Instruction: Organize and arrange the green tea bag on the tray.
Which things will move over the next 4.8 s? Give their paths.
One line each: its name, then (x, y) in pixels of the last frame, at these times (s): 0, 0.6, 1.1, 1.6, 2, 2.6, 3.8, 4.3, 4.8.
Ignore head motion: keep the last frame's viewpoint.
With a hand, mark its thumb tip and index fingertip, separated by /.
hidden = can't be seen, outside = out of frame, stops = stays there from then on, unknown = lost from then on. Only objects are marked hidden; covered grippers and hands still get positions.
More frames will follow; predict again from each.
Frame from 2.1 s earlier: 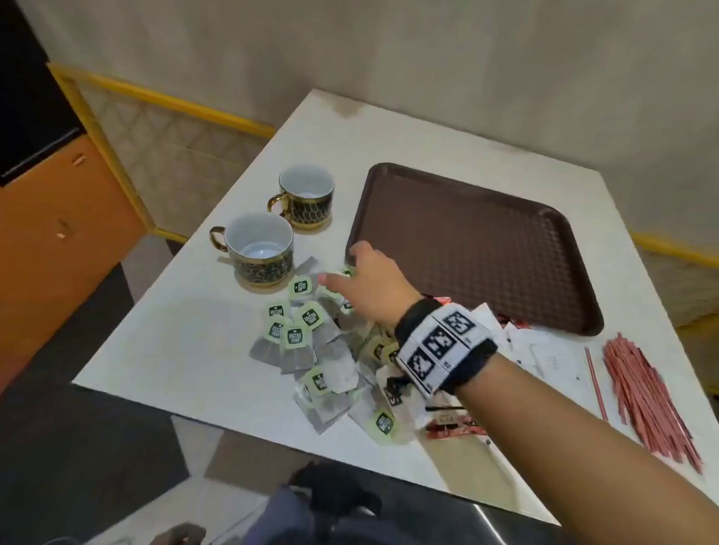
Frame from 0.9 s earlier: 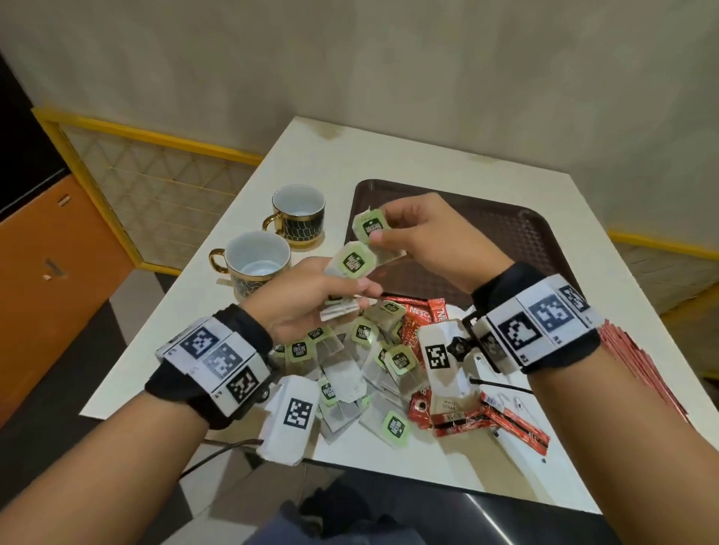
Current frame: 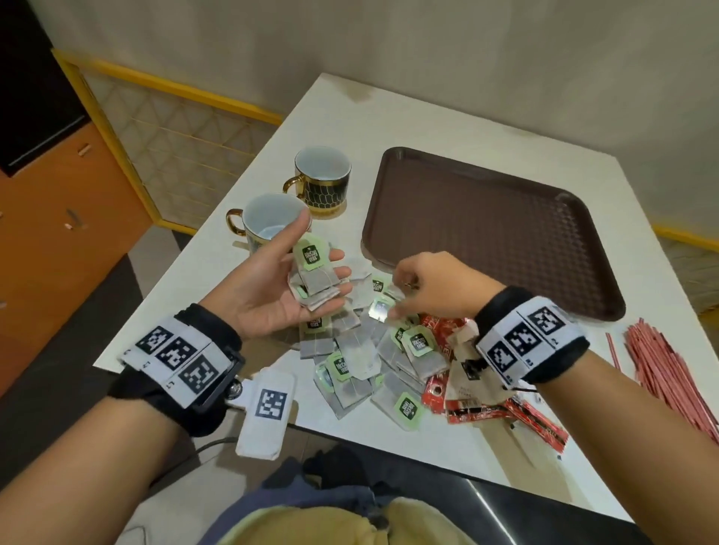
bunch of green tea bags: (315, 273) (327, 274) (355, 269) (275, 263) (278, 275) (281, 280) (244, 253) (272, 248) (310, 257)
left hand: (307, 215)/(342, 253) (335, 258)/(357, 251) (356, 218)/(391, 245) (294, 253)/(312, 234) (295, 259)/(315, 247) (292, 265)/(315, 254) (259, 241)/(268, 220) (289, 235)/(303, 228) (325, 243)/(341, 215)
right hand: (388, 312)/(397, 288) (438, 252)/(417, 252) (347, 283)/(341, 286) (358, 294)/(381, 286) (353, 314)/(374, 289) (363, 301)/(377, 286) (306, 288)/(348, 294) (315, 326)/(332, 285) (363, 248)/(367, 221)

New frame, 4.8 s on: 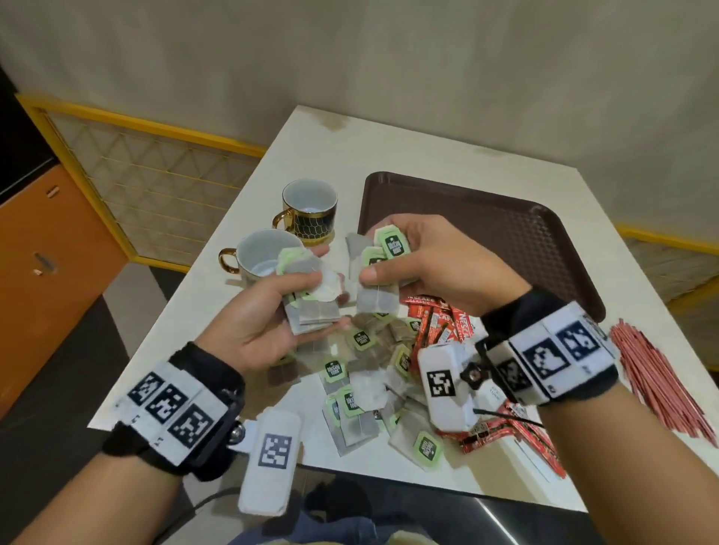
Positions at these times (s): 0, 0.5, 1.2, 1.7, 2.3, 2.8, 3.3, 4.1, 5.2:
bunch of green tea bags: (309, 292) (411, 279) (458, 249) (415, 213) (391, 226) (387, 215) (387, 218) (396, 184) (417, 207)
green-tagged tea bag: hidden hidden hidden (465, 188) (394, 163) stops
green-tagged tea bag: hidden hidden (535, 216) (470, 205) (399, 173) (400, 177) (404, 178) (427, 142) (427, 142)
left hand: (324, 278)/(335, 249) (433, 255)/(451, 254) (480, 237)/(472, 223) (435, 190)/(439, 191) (412, 211)/(411, 213) (405, 201)/(407, 204) (404, 203)/(408, 206) (407, 165)/(417, 167) (434, 173)/(454, 194)
right hand: (363, 281)/(364, 255) (410, 278)/(428, 240) (527, 208)/(530, 205) (456, 206)/(460, 198) (399, 169)/(403, 161) (394, 173)/(409, 173) (407, 174)/(411, 168) (434, 195)/(414, 154) (440, 215)/(428, 206)

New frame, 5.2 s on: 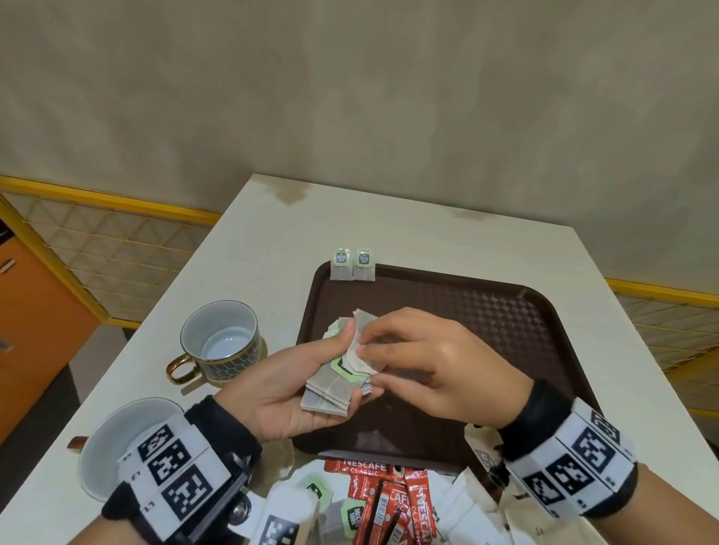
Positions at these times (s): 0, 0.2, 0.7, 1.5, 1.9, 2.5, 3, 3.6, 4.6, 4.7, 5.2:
bunch of green tea bags: (340, 369) (339, 365) (312, 383) (275, 394) (280, 400) (283, 399) (282, 397) (280, 399) (282, 397) (285, 394) (314, 322)
green-tagged tea bag: hidden hidden (357, 273) (339, 275) (339, 275) (338, 273) (338, 273) (338, 266) stops
green-tagged tea bag: hidden hidden (367, 270) (369, 246) (365, 273) hidden hidden (363, 283) (360, 266) stops
left hand: (361, 323)/(392, 349) (356, 319)/(385, 344) (337, 358)/(359, 359) (301, 370)/(324, 366) (314, 375)/(330, 374) (314, 368)/(330, 371) (311, 363)/(328, 368) (309, 372)/(329, 376) (306, 371)/(329, 370) (309, 368)/(332, 367) (331, 304)/(345, 289)
right hand: (375, 376)/(361, 357) (375, 366)/(360, 351) (375, 257)/(372, 260) (372, 238)/(371, 236) (368, 269)/(370, 258) (342, 281)/(345, 261) (340, 286)/(344, 259) (340, 281)/(343, 248) (370, 282)/(372, 249) (369, 280)/(371, 244) (351, 296)/(364, 299)

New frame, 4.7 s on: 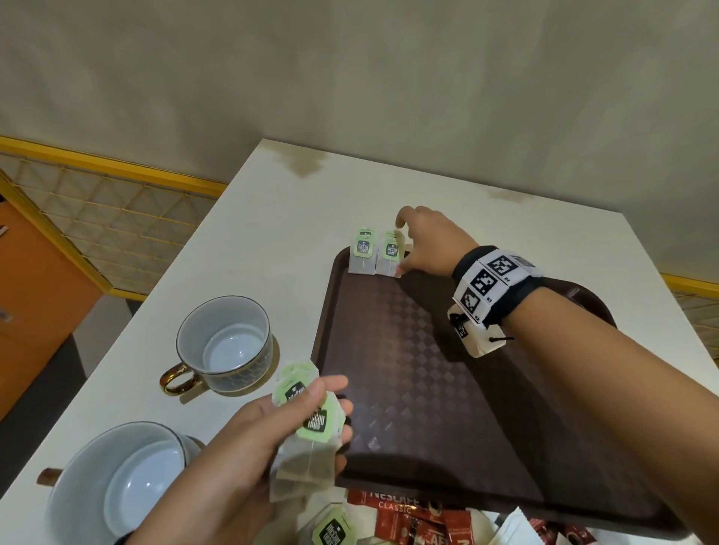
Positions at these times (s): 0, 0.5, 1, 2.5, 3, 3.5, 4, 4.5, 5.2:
bunch of green tea bags: (306, 429) (342, 336) (388, 332) (283, 360) (297, 358) (308, 356) (334, 333) (337, 348) (307, 372)
green-tagged tea bag: hidden (383, 332) (485, 319) (373, 258) (395, 265) (387, 265) (392, 277) stops
green-tagged tea bag: hidden hidden hidden hidden hidden hidden hidden (366, 327) (354, 270)
green-tagged tea bag: hidden hidden hidden hidden hidden hidden (354, 335) (393, 360) (362, 269)
green-tagged tea bag: hidden hidden hidden hidden hidden hidden hidden (325, 323) (303, 345)
left hand: (336, 397)/(363, 392) (367, 318)/(380, 293) (411, 341)/(423, 298) (311, 347)/(313, 328) (322, 348)/(330, 323) (321, 341)/(335, 321) (334, 314)/(361, 299) (366, 330)/(373, 319) (318, 334)/(339, 335)
right hand: (396, 271)/(400, 228) (395, 309)/(407, 310) (487, 303)/(483, 303) (364, 263)/(379, 258) (401, 270)/(410, 260) (391, 266)/(408, 250) (357, 327)/(369, 312) (402, 343)/(400, 330) (370, 267)/(375, 256)

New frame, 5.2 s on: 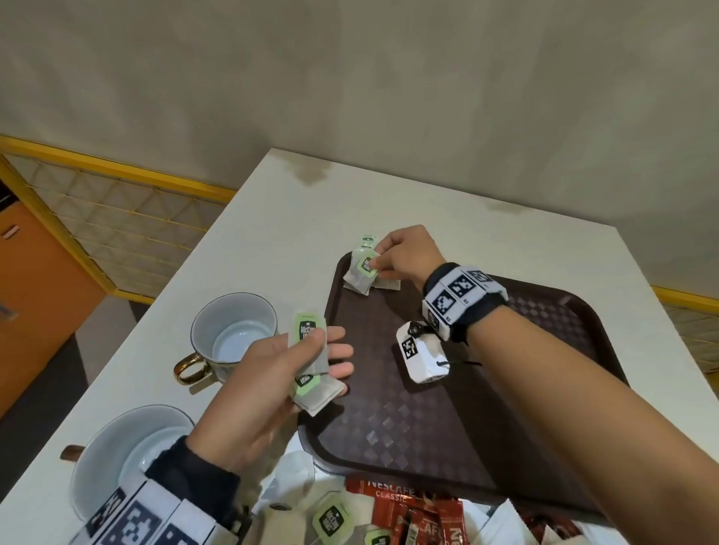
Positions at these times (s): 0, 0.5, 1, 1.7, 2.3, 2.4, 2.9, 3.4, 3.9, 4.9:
bunch of green tea bags: (312, 365) (315, 372) (331, 369) hidden hidden hidden hidden hidden hidden hidden
green-tagged tea bag: (365, 272) (379, 277) (387, 275) (387, 276) hidden hidden hidden hidden hidden hidden
green-tagged tea bag: (316, 390) (319, 402) (332, 395) (340, 347) (366, 276) (363, 276) (365, 285) (355, 289) stops
green-tagged tea bag: (309, 340) (312, 348) (329, 345) (392, 330) (392, 289) (384, 285) (383, 286) (390, 293) (385, 304) (385, 304)
left hand: (324, 330)/(343, 331) (326, 339)/(346, 338) (332, 350)/(351, 337) (341, 350)/(355, 338) (362, 249)/(359, 240) (355, 255)/(353, 245) (356, 257)/(358, 249) (369, 259)/(367, 234) outside outside
right hand: (372, 271)/(377, 261) (385, 271)/(392, 261) (382, 262)/(391, 245) (398, 317)/(392, 310) (406, 285)/(408, 281) (399, 281)/(403, 275) (403, 275)/(402, 270) (394, 287)/(412, 275) (277, 492)/(267, 468) outside/(262, 522)

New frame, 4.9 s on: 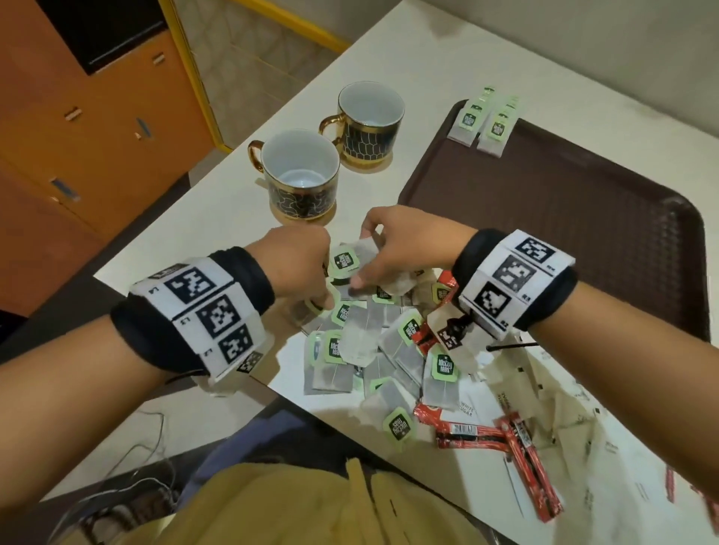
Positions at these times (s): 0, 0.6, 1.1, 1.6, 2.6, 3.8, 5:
bunch of green tea bags: (348, 263) (359, 272) (347, 230) (336, 223) (377, 226) (365, 223) (310, 223)
left hand: (335, 306)/(317, 275) (330, 286)/(318, 276) (323, 141)/(405, 182) (353, 203)/(376, 190) (395, 238)/(422, 213) (406, 200)/(411, 196) (333, 219)/(353, 188)
right hand: (346, 279)/(364, 244) (371, 278)/(372, 243) (354, 232)/(359, 197) (413, 305)/(395, 272) (413, 224)/(401, 194) (412, 246)/(394, 225) (384, 318)/(375, 297)

